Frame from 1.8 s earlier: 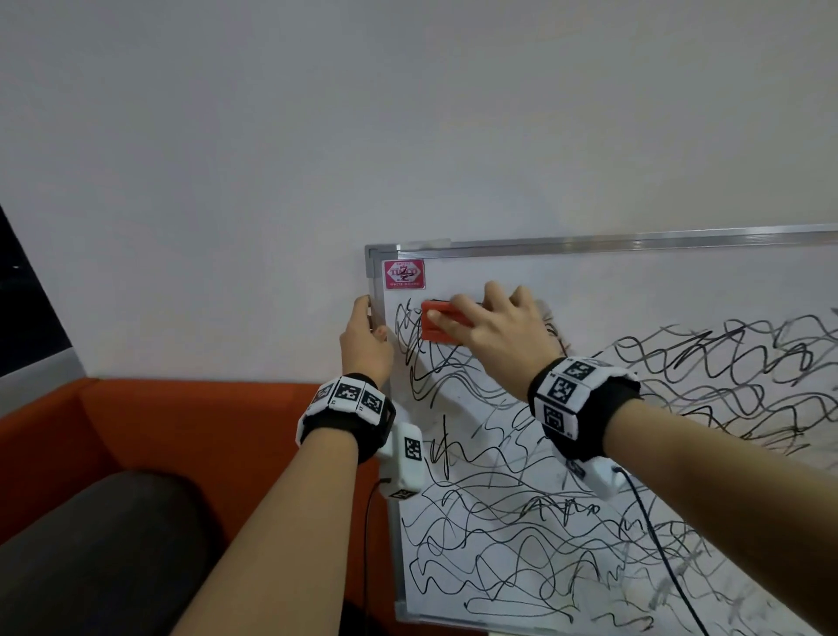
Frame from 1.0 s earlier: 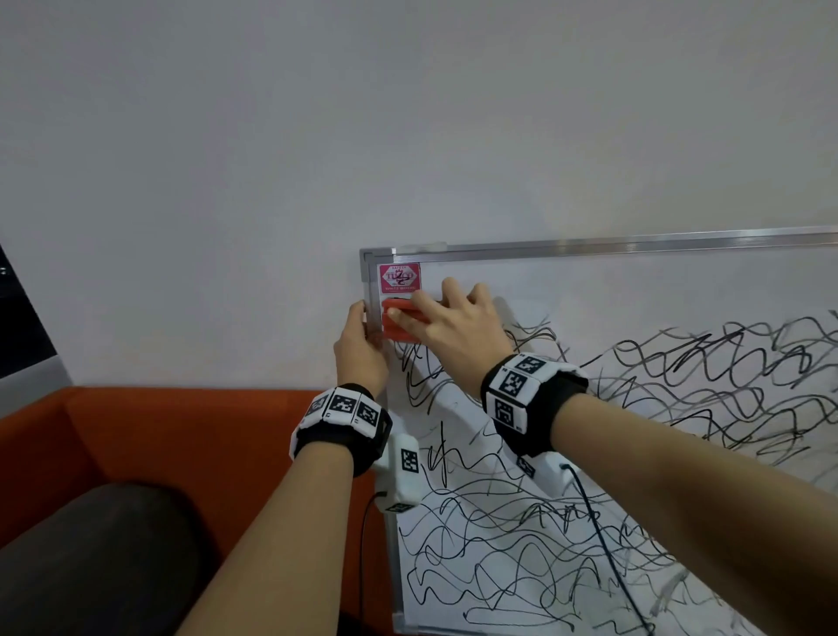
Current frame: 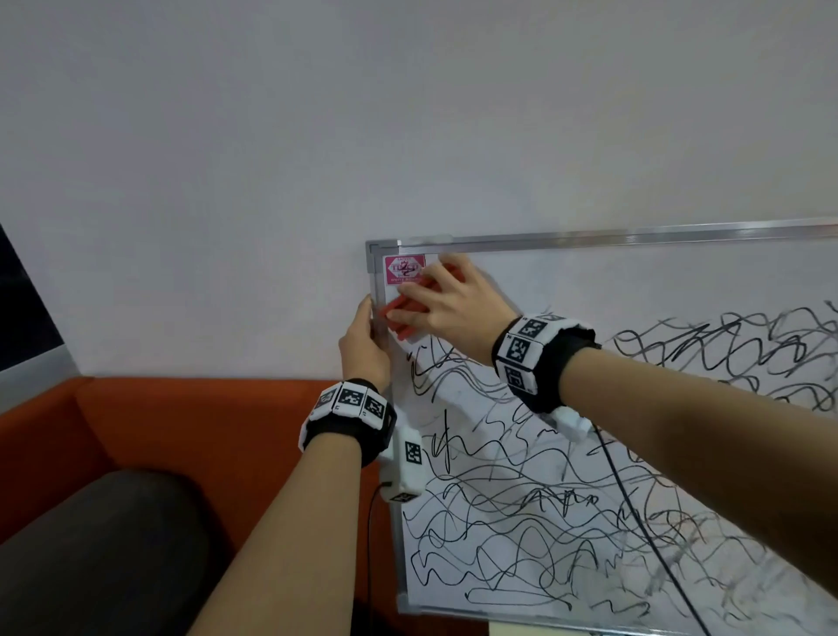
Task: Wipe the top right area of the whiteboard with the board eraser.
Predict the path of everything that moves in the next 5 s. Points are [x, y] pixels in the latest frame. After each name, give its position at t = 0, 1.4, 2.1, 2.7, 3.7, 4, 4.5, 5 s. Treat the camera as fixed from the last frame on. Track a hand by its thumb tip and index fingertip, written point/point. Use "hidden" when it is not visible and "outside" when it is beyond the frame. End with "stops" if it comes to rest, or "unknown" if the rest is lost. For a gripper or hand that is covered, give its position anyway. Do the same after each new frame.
orange board eraser: [412, 308] [463, 299] [477, 321] [486, 320] [508, 321] [510, 335] [531, 335] [566, 329]
left hand: [379, 326]/[382, 306] [372, 348]/[369, 299] stops
right hand: [438, 325]/[407, 319] [486, 325]/[441, 294] [493, 338]/[452, 319] [509, 334]/[463, 305] [517, 350]/[496, 304] [518, 364]/[502, 317] [536, 363]/[528, 314] [566, 359]/[562, 309]

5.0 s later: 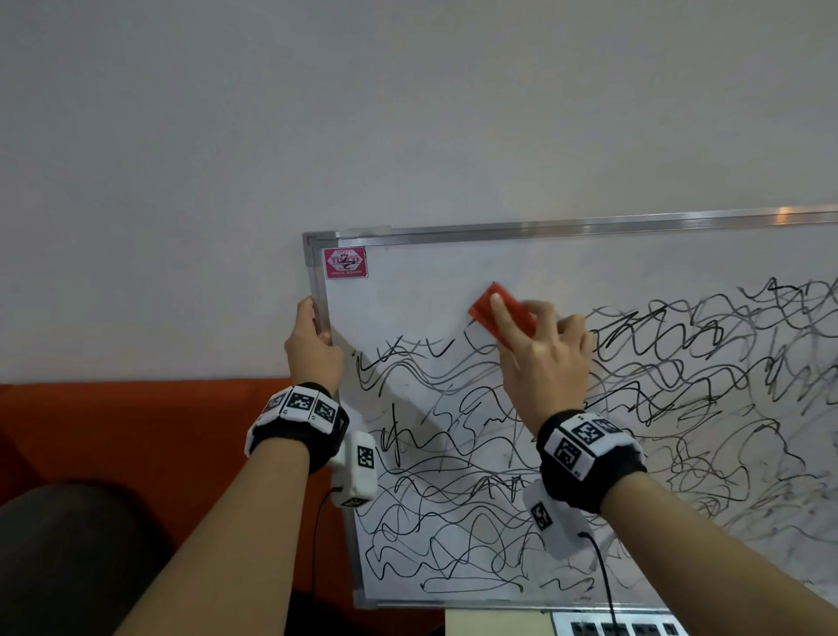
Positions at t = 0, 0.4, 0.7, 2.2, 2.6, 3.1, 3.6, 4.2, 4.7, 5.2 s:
orange board eraser: [507, 319] [501, 335] [519, 335] [457, 324] [429, 355] [422, 345] [420, 343] [390, 357] [380, 344] [446, 356]
left hand: [316, 343]/[320, 303] [316, 341]/[320, 305] [316, 342]/[320, 303] [317, 342]/[321, 305] [316, 342]/[321, 305] [318, 342]/[319, 303] [315, 343]/[321, 305] [317, 341]/[321, 303] [318, 340]/[325, 304] [337, 361]/[317, 295]
right hand: [508, 348]/[502, 299] [505, 363]/[495, 316] [525, 362]/[511, 318] [473, 350]/[440, 310] [447, 380]/[408, 341] [436, 368]/[406, 329] [437, 369]/[404, 328] [412, 377]/[370, 342] [401, 369]/[359, 335] [454, 374]/[427, 343]

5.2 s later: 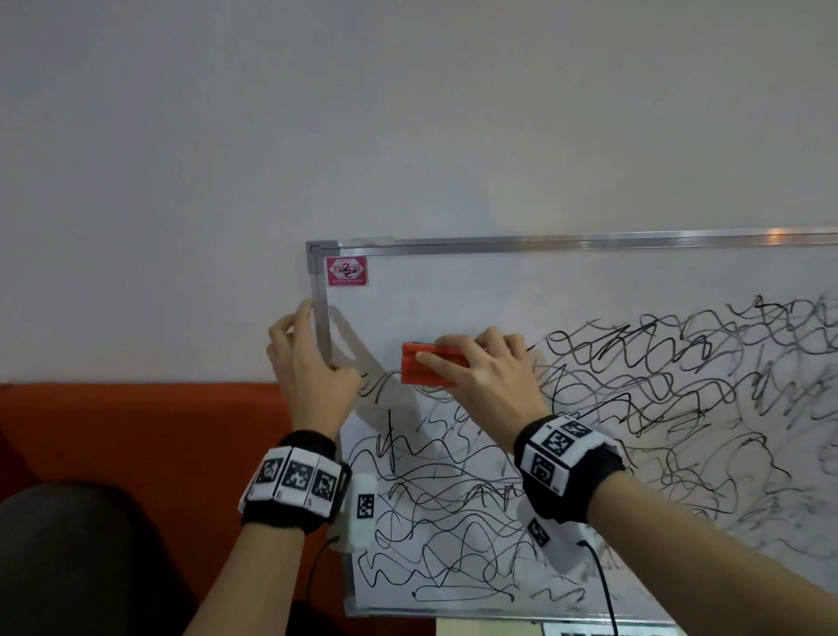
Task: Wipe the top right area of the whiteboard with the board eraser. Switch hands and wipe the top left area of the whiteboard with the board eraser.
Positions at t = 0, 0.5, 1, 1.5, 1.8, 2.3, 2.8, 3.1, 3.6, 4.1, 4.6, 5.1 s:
orange board eraser: [441, 365] [496, 368] [462, 329] [452, 326] [458, 323] [476, 309] [487, 320] [497, 327] [508, 313] [526, 314] [550, 325] [569, 328]
left hand: [335, 368]/[318, 303] [489, 391]/[491, 334] [463, 354]/[440, 317] [477, 340]/[429, 312] [488, 336]/[436, 313] [497, 330]/[453, 300] [517, 333]/[463, 313] [529, 337]/[475, 319] [537, 331]/[484, 307] [543, 338]/[503, 302] [554, 342]/[534, 306] [487, 339]/[505, 255]
right hand: [449, 383]/[423, 352] [501, 390]/[487, 359] [576, 260]/[579, 211] [584, 276]/[576, 221] [587, 278]/[579, 226] [586, 279]/[580, 228] [587, 278]/[582, 230] [588, 278]/[584, 229] [588, 279]/[583, 227] [590, 283]/[577, 221] [574, 323]/[545, 285] [576, 349]/[559, 315]

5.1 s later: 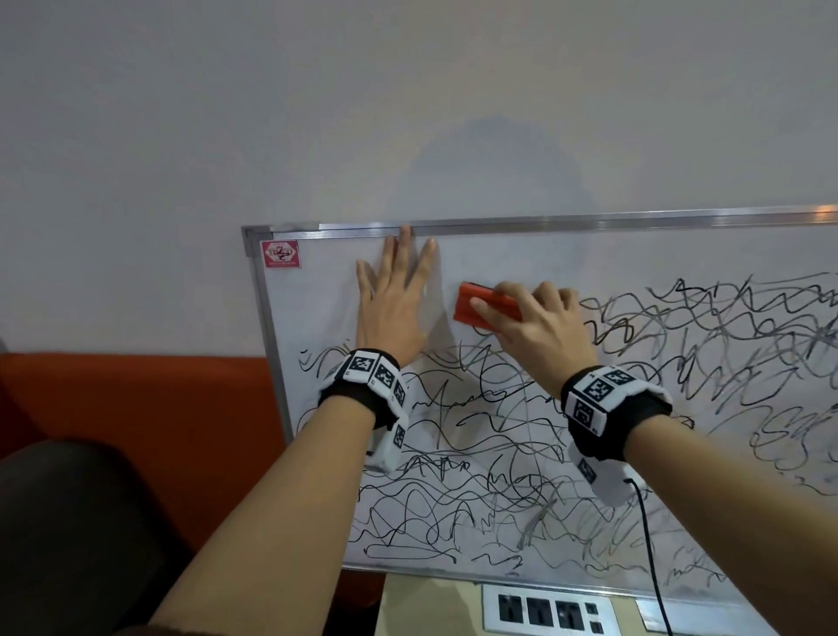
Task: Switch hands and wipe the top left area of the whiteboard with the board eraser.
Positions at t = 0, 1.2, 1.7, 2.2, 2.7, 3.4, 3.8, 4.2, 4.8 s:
orange board eraser: [492, 309] [510, 323] [506, 325] [508, 329] [529, 323] [540, 319] [532, 334] [523, 330] [575, 302]
left hand: [418, 319]/[427, 238] [464, 278]/[437, 213] [458, 279]/[434, 211] stops
right hand: [501, 330]/[480, 296] [513, 343]/[496, 309] [510, 346]/[494, 311] [509, 352]/[500, 315] [527, 342]/[520, 309] [543, 336]/[533, 304] [535, 353]/[521, 320] [531, 348]/[517, 315] [576, 329]/[568, 289]

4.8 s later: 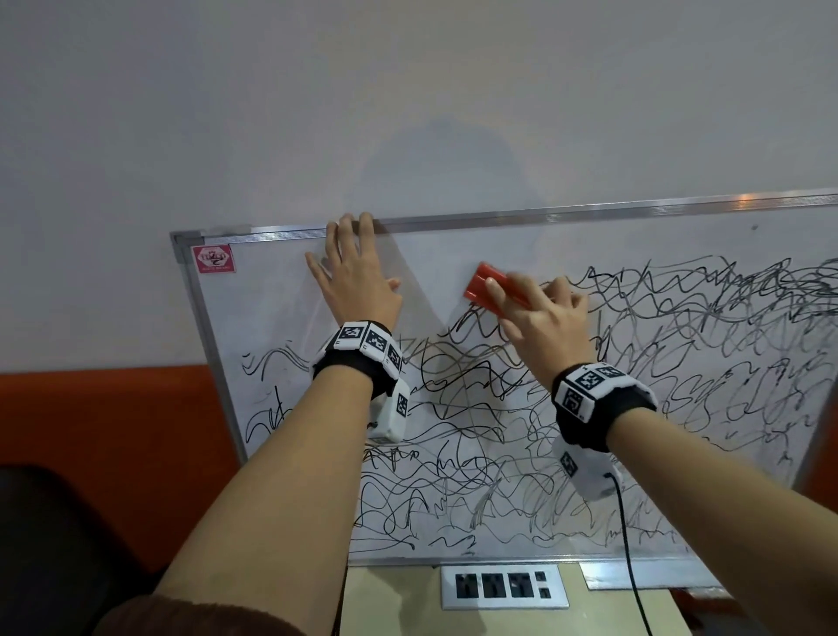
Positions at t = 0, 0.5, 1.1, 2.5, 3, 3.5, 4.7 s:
orange board eraser: [501, 292] [505, 301] [498, 308] [462, 328] [495, 332] [510, 312] [550, 299]
left hand: [392, 281]/[364, 217] [392, 283]/[367, 221] [392, 283]/[367, 221] [390, 280]/[363, 216] [390, 281]/[363, 215] [395, 286]/[370, 213] [452, 290]/[406, 213]
right hand: [504, 318]/[494, 281] [512, 324]/[498, 290] [503, 330]/[492, 296] [479, 347]/[449, 317] [506, 348]/[483, 319] [515, 338]/[502, 302] [545, 325]/[546, 286]

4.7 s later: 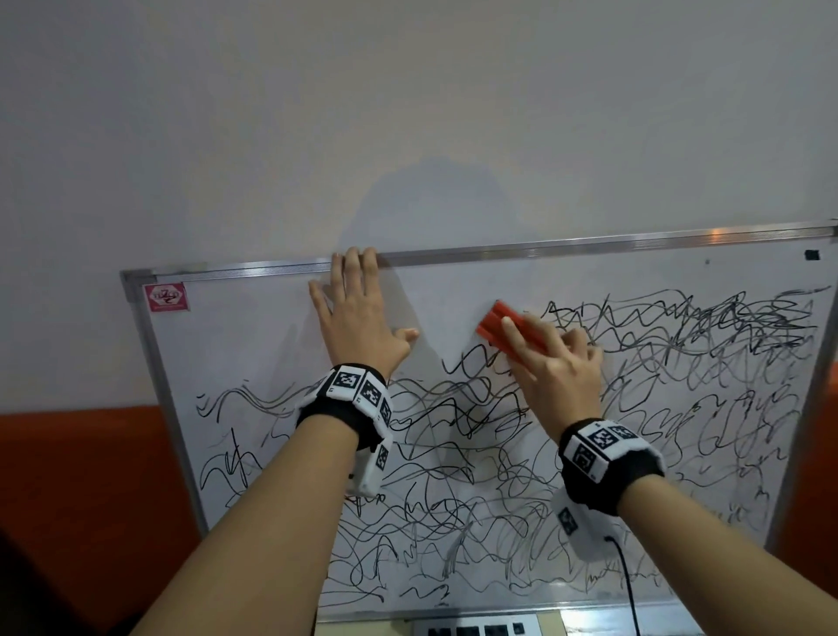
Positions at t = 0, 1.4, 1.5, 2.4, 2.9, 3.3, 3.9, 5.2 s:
orange board eraser: [512, 334] [519, 350] [489, 369] [498, 374] [529, 347] [517, 366] [532, 352] [566, 321]
left hand: [413, 327]/[364, 250] [413, 326]/[360, 247] [414, 326]/[360, 247] [409, 326]/[360, 247] [410, 327]/[363, 250] [413, 327]/[365, 251] [413, 329]/[363, 249] [474, 335]/[432, 244]
right hand: [509, 361]/[508, 322] [518, 375]/[515, 335] [500, 397]/[484, 358] [508, 407]/[494, 363] [522, 368]/[530, 330] [513, 390]/[515, 351] [531, 379]/[532, 339] [557, 343]/[566, 300]

